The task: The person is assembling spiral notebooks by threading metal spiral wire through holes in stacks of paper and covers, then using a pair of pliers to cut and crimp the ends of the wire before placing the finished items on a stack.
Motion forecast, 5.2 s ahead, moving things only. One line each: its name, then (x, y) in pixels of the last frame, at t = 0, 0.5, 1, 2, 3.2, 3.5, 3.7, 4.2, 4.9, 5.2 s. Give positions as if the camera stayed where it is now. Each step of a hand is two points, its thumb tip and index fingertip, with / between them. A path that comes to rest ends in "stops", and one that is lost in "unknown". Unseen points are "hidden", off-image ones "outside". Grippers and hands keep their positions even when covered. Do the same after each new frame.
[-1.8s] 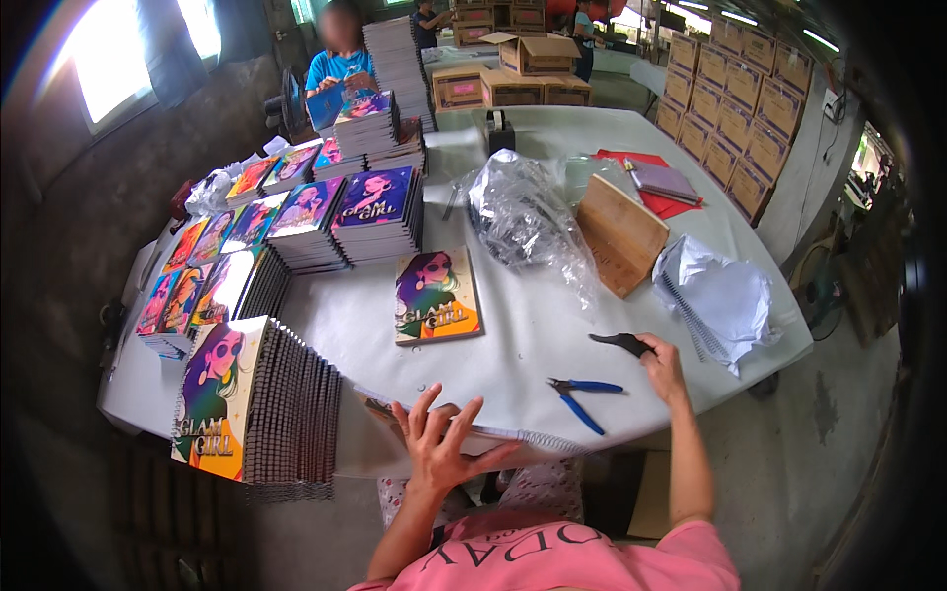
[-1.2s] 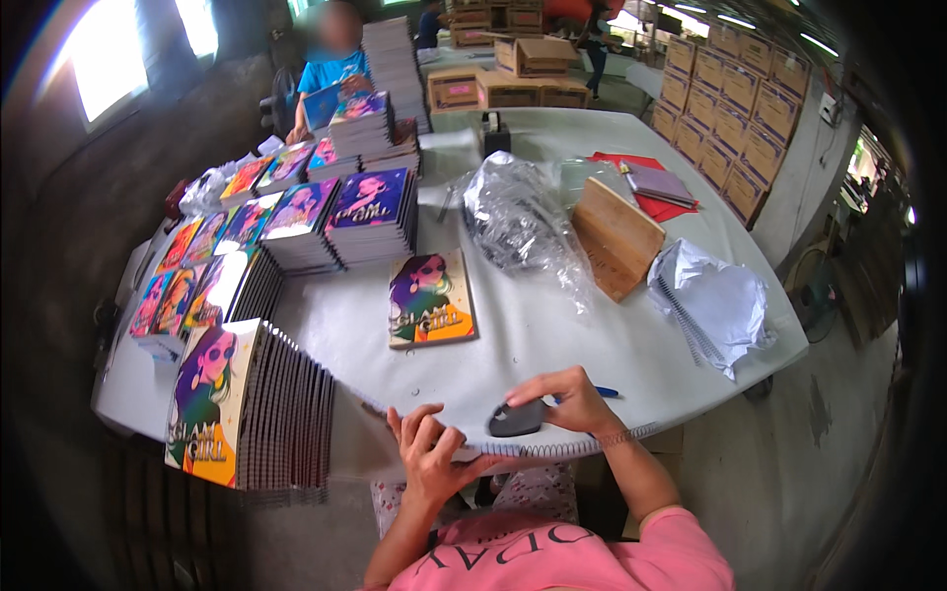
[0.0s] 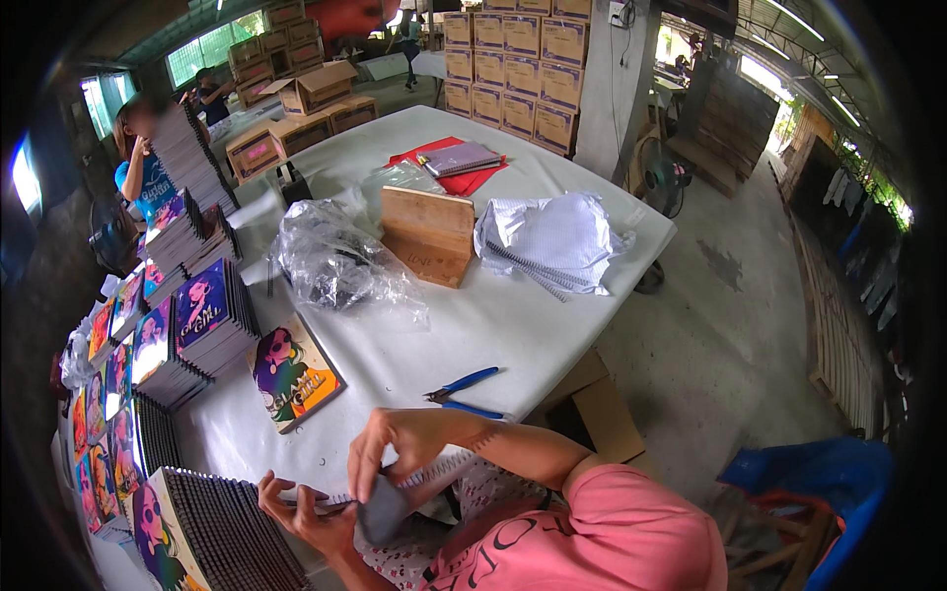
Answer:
black rubber pad: (380, 510) (339, 476) (306, 465) (463, 313) stops
blue-handled pliers: (460, 394) (460, 394) (460, 394) (460, 394) (372, 468) (347, 488) (348, 486) (434, 434) (476, 386) (476, 386)
Glam Girl notebook: (363, 510) (377, 498) (376, 496) (352, 450) (312, 440) (304, 448) (296, 446) (307, 457) (163, 579) (133, 530)
metal spiral wire: (414, 477) (389, 479) (379, 477) (322, 435) (325, 426) (319, 431) (312, 428) (298, 427) (99, 548) (199, 558)
left hand: (365, 486)/(312, 502) (366, 484)/(307, 492) (351, 497)/(275, 486) (289, 490)/(298, 489) (327, 473)/(266, 482) (329, 470)/(266, 482) (328, 474)/(268, 487) (306, 479)/(250, 493) unknown
right hand: (388, 477)/(361, 488) (369, 459)/(337, 464) (341, 453)/(307, 455) (486, 324)/(473, 308) (396, 473)/(370, 446) (374, 496)/(342, 469) (374, 495)/(345, 471) (442, 444)/(424, 418) (159, 392)/(148, 351) (71, 493)/(56, 481)

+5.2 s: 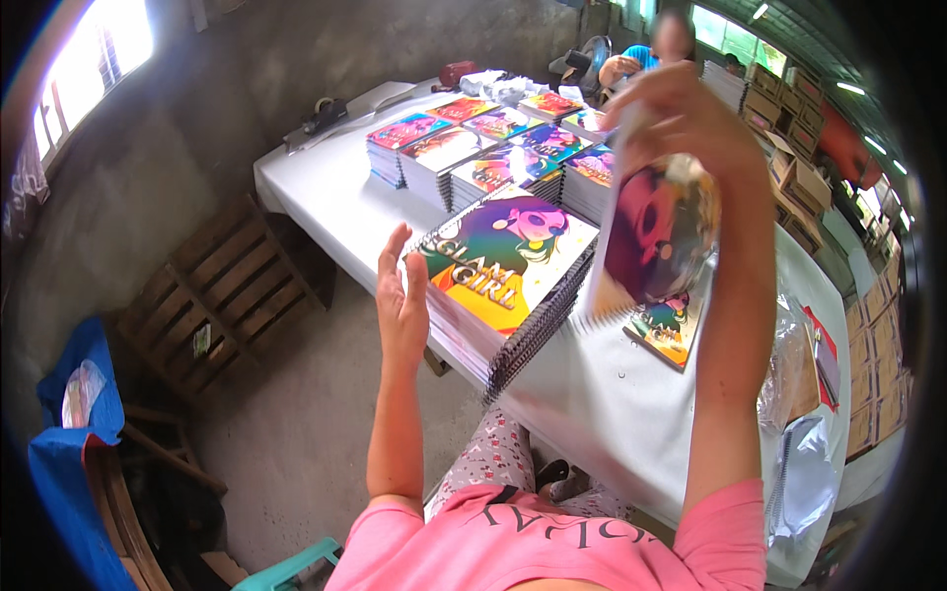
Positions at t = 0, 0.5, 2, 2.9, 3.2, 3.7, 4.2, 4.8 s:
Glam Girl notebook: (644, 236) (504, 255) (482, 247) stops
Glam Girl notebook: (666, 325) (666, 325) (641, 310) (712, 340) (693, 348) (630, 386) (620, 390) (627, 403)
metal spiral wire: (629, 312) (550, 296) hidden hidden hidden hidden hidden hidden
left hand: (414, 252)/(404, 227) (392, 252)/(404, 234) (625, 291)/(621, 290) (618, 283)/(602, 260) (678, 292)/(669, 298) (635, 386)/(643, 383) (645, 411)/(631, 403) (660, 440)/(644, 411)
right hand: (628, 146)/(600, 115) (585, 181)/(571, 163) (661, 330)/(664, 338) (720, 362)/(722, 369) (700, 412)/(706, 393) (765, 466)/(779, 464) (793, 475)/(798, 460) (700, 454)/(706, 438)

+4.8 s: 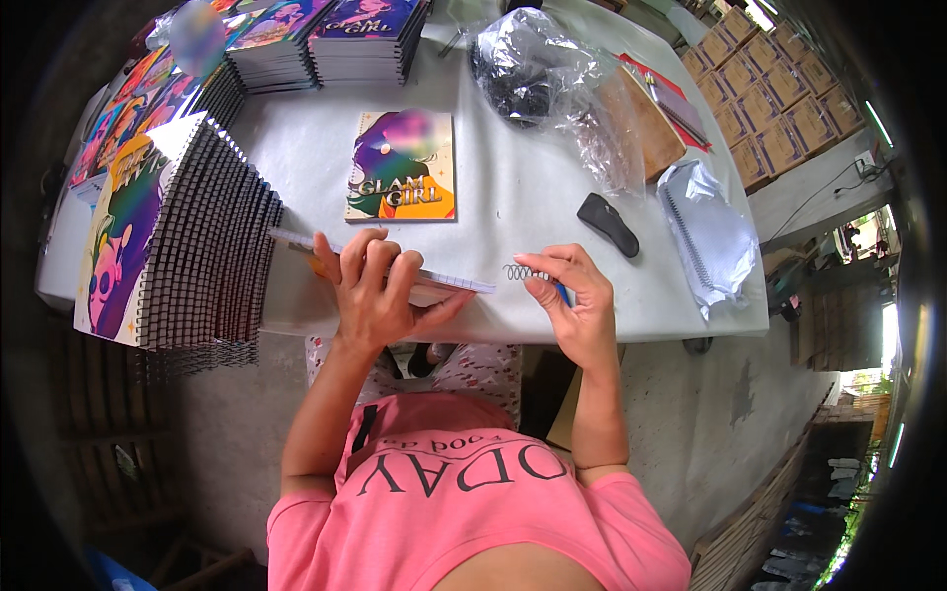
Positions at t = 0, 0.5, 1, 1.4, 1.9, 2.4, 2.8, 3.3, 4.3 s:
black rubber pad: (607, 223) (607, 223) (607, 223) (607, 223) (607, 223) (607, 223) (607, 223) (607, 223) (542, 276)
Glam Girl notebook: (385, 269) (387, 266) (389, 266) (389, 262) (386, 264) (384, 271) (393, 275) (407, 299) (409, 297)
metal spiral wire: (524, 272) (510, 283) (543, 305) (530, 297) (540, 278) (510, 286) (520, 282) (546, 316) (540, 341)
left hand: (462, 287)/(413, 265) (465, 278)/(418, 266) (455, 272)/(428, 248) (454, 276)/(436, 246) (454, 278)/(439, 246) (459, 281)/(439, 254) (450, 285)/(414, 247) (457, 312)/(419, 290) (481, 316)/(442, 261)
right hand: (527, 283)/(524, 258) (519, 287)/(504, 271) (510, 313)/(524, 253) (532, 315)/(529, 247) (538, 283)/(532, 241) (512, 287)/(499, 275) (521, 297)/(517, 260) (612, 241)/(627, 196) (523, 278)/(507, 266)

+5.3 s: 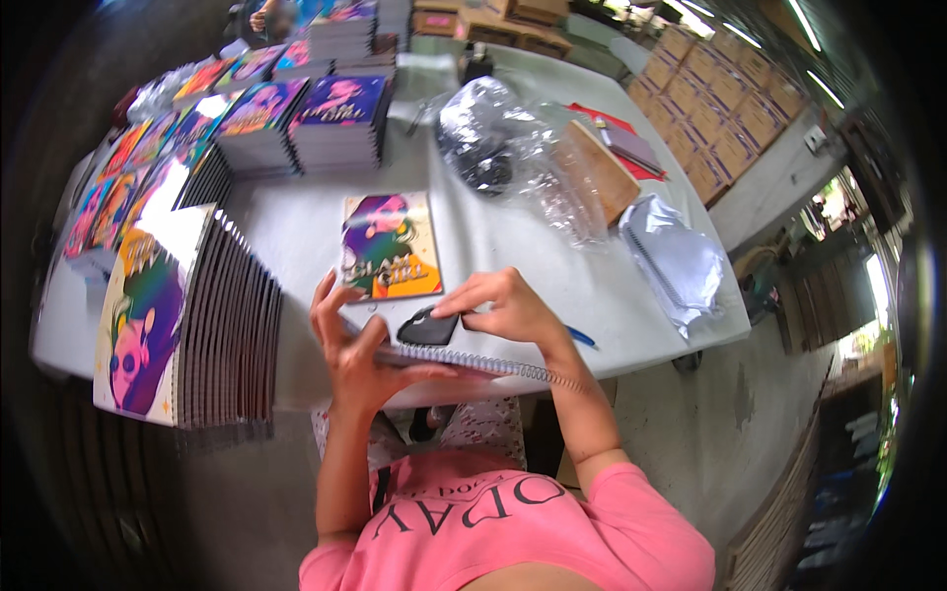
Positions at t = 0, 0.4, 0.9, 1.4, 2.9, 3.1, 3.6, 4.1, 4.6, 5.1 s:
black rubber pad: (429, 328) (421, 359) (400, 306) (384, 361) (582, 296) stops
blue-handled pliers: (579, 337) (579, 337) (579, 337) (579, 337) (459, 353) (440, 364) (476, 357) (541, 331) stops
Glam Girl notebook: (407, 359) (404, 376) (397, 364) (413, 370) (438, 275) (440, 276) (422, 289) (320, 346) (159, 314) (141, 318)
metal spiral wire: (496, 365) (486, 382) (456, 363) (431, 361) (444, 277) (446, 277) (412, 261) (288, 256) (105, 292) hidden
left hand: (447, 364)/(379, 337) (419, 348)/(363, 338) (404, 365)/(334, 326) (391, 347)/(324, 313) (397, 328)/(395, 306) (393, 337)/(397, 313) (356, 319)/(298, 297) (215, 476)/(168, 457) (96, 383)/(95, 363) (140, 540)/(116, 509)
right hand: (467, 326)/(441, 312) (451, 351)/(423, 341) (429, 310)/(405, 293) (399, 347)/(376, 333) (459, 382)/(447, 341) (445, 392)/(431, 350) (478, 377)/(470, 344) (424, 252)/(433, 192) (199, 218)/(216, 183) (346, 173)/(357, 150)

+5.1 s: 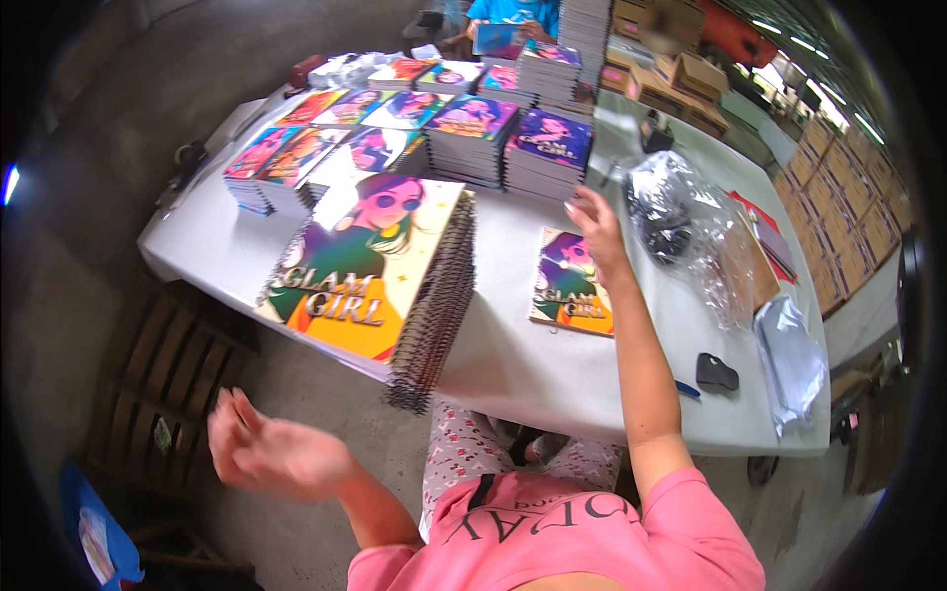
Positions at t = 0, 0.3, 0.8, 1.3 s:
Glam Girl notebook: (571, 282) (571, 282) (588, 256) (572, 349)
left hand: (255, 457)/(239, 416) (569, 287)/(532, 256) (552, 251)/(557, 236) (569, 349)/(574, 332)
right hand: (569, 207)/(577, 190) (613, 278)/(625, 270) (634, 317)/(638, 292) (768, 354)/(772, 353)

